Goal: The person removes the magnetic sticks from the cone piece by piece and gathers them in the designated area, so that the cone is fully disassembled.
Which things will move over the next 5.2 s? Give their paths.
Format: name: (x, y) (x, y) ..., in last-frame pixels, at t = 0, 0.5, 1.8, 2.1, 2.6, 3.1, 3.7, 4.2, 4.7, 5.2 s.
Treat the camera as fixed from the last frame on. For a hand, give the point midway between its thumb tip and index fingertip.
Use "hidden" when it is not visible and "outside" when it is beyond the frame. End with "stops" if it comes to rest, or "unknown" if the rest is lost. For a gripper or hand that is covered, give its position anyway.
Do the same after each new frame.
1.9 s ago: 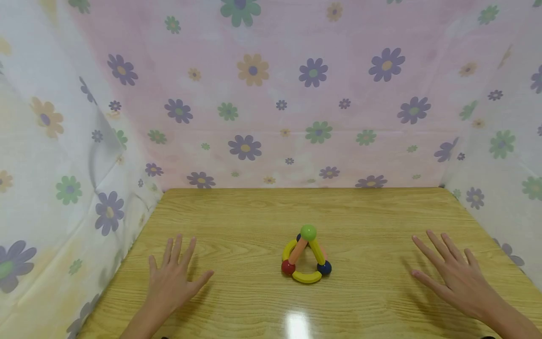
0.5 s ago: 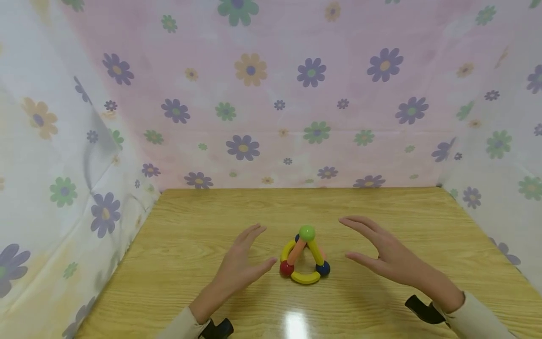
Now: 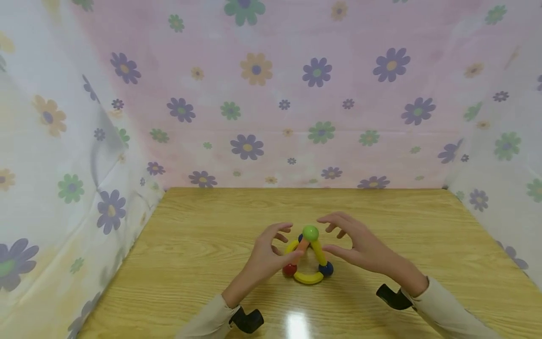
green magnetic ball: (311, 234) (311, 234) (311, 236) (313, 235) (316, 235) (318, 232) (319, 231) stops
straight orange magnetic stick: (301, 250) (302, 248) (302, 246) (303, 246) (305, 248) (303, 264) stops
ring of curved magnetic sticks and balls: (307, 264) (307, 264) (310, 265) (311, 267) (312, 268) stops
left hand: (303, 239) (316, 238) (319, 241) (320, 242) (323, 244) stops
right hand: (326, 236) (311, 238) (309, 242) (311, 241) (313, 238) (315, 235) (317, 233) stops

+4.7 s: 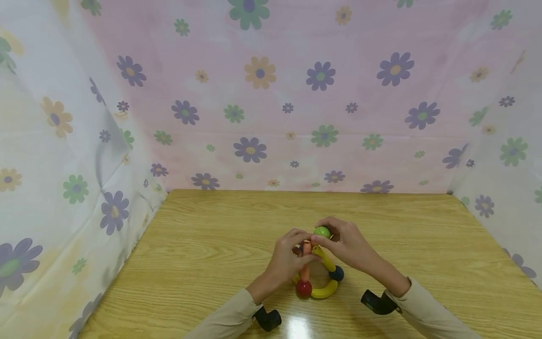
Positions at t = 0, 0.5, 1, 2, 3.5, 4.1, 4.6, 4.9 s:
green magnetic ball: (322, 234) (323, 232) (328, 226) (353, 221) (356, 228) stops
right hand: (319, 235) (321, 233) (325, 228) (351, 225) (357, 230) (359, 228) (361, 229) (355, 232)

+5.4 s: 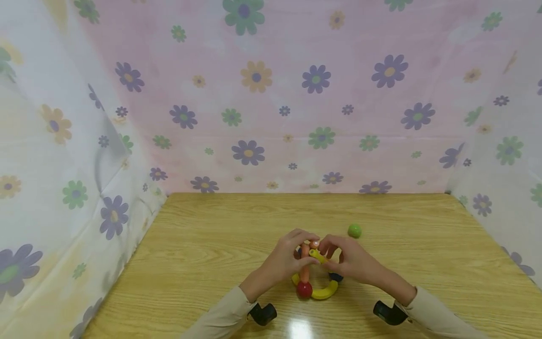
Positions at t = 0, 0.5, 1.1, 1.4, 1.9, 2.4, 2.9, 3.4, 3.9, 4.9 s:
straight yellow magnetic stick: (322, 259) (321, 259) (326, 259) (327, 259) (329, 261) (330, 260) (336, 260) (348, 264) (359, 278) (351, 297)
straight orange magnetic stick: (305, 266) (304, 266) (303, 263) (303, 264) (300, 262) (298, 267) (290, 274) (279, 279) (274, 285) (269, 277)
left hand: (325, 253) (323, 253) (322, 251) (321, 250) (318, 252) (311, 265) (299, 276) (286, 282) (280, 289) (273, 278)
right hand: (326, 260) (323, 262) (326, 259) (328, 258) (328, 256) (328, 258) (337, 262) (351, 268) (363, 283) (327, 257)

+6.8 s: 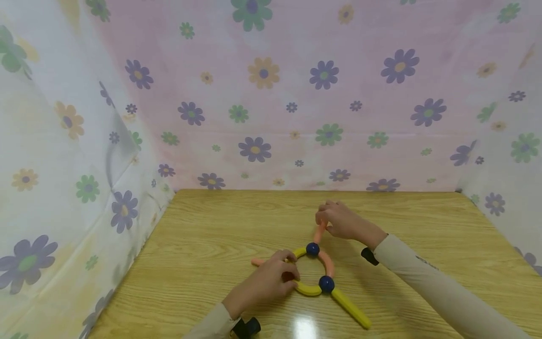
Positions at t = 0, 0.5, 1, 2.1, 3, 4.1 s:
straight orange magnetic stick: (320, 232) (326, 247) (326, 265) (327, 277) (323, 277) (363, 265)
straight yellow magnetic stick: (351, 308) (323, 321) (291, 325) (260, 324) (252, 317) (250, 315)
straight orange magnetic stick: (259, 263) (258, 251) (262, 247) (274, 239) stops
ring of curved magnetic sticks and balls: (310, 270) (301, 274) (290, 279) (283, 279) stops
left hand: (304, 286) (295, 276) (310, 272) (314, 281) stops
right hand: (328, 228) (333, 246) (330, 266) (334, 277) (326, 277) (365, 267)

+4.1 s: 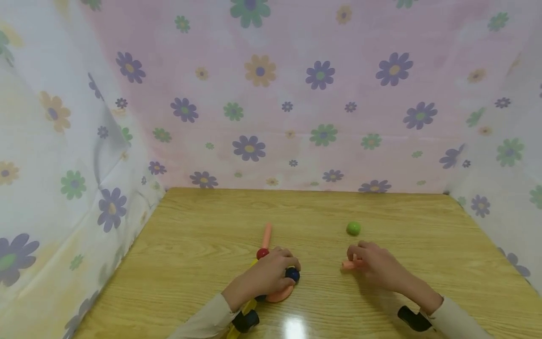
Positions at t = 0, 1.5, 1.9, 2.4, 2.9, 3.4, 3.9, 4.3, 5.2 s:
straight orange magnetic stick: (356, 265) (383, 230) (384, 230) (388, 229) stops
straight yellow magnetic stick: (242, 315) (242, 315) (242, 315) (244, 321) (255, 323) (290, 329) (314, 326) (315, 303) (322, 277)
straight orange magnetic stick: (267, 236) (267, 236) (267, 236) (268, 236) (260, 237) (230, 259) (235, 282) (239, 302) (269, 331)
ring of curved magnetic sticks and balls: (273, 278) (274, 277) (274, 278) (274, 277) (272, 280) (271, 286) (274, 288) (275, 288) (283, 295)
left hand: (303, 280) (304, 279) (304, 279) (300, 277) (298, 272) (290, 267) (286, 264) (280, 263) (309, 287)
right hand: (357, 266) (380, 232) (386, 231) (385, 232) (373, 250) (341, 275) (320, 297) (316, 304) (325, 281)

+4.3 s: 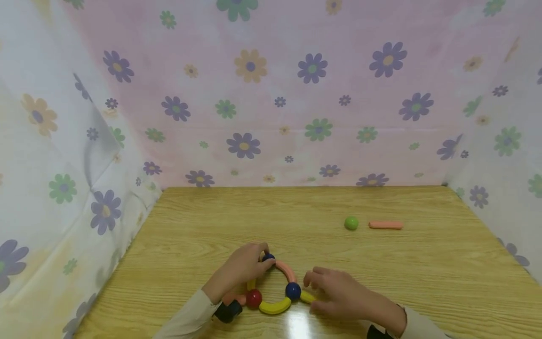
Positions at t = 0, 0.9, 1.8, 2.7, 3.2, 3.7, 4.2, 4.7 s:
straight yellow magnetic stick: (313, 299) (320, 274) (317, 276) (353, 264) (375, 252) (384, 243) (385, 240) (387, 237)
straight orange magnetic stick: (236, 300) (267, 329) (270, 331) stops
ring of curved magnetic sticks and balls: (273, 285) (280, 293) stops
left hand: (277, 261) (306, 284) stops
right hand: (313, 301) (322, 277) (320, 274) (358, 265) (379, 256) (384, 246) (387, 242) (389, 238)

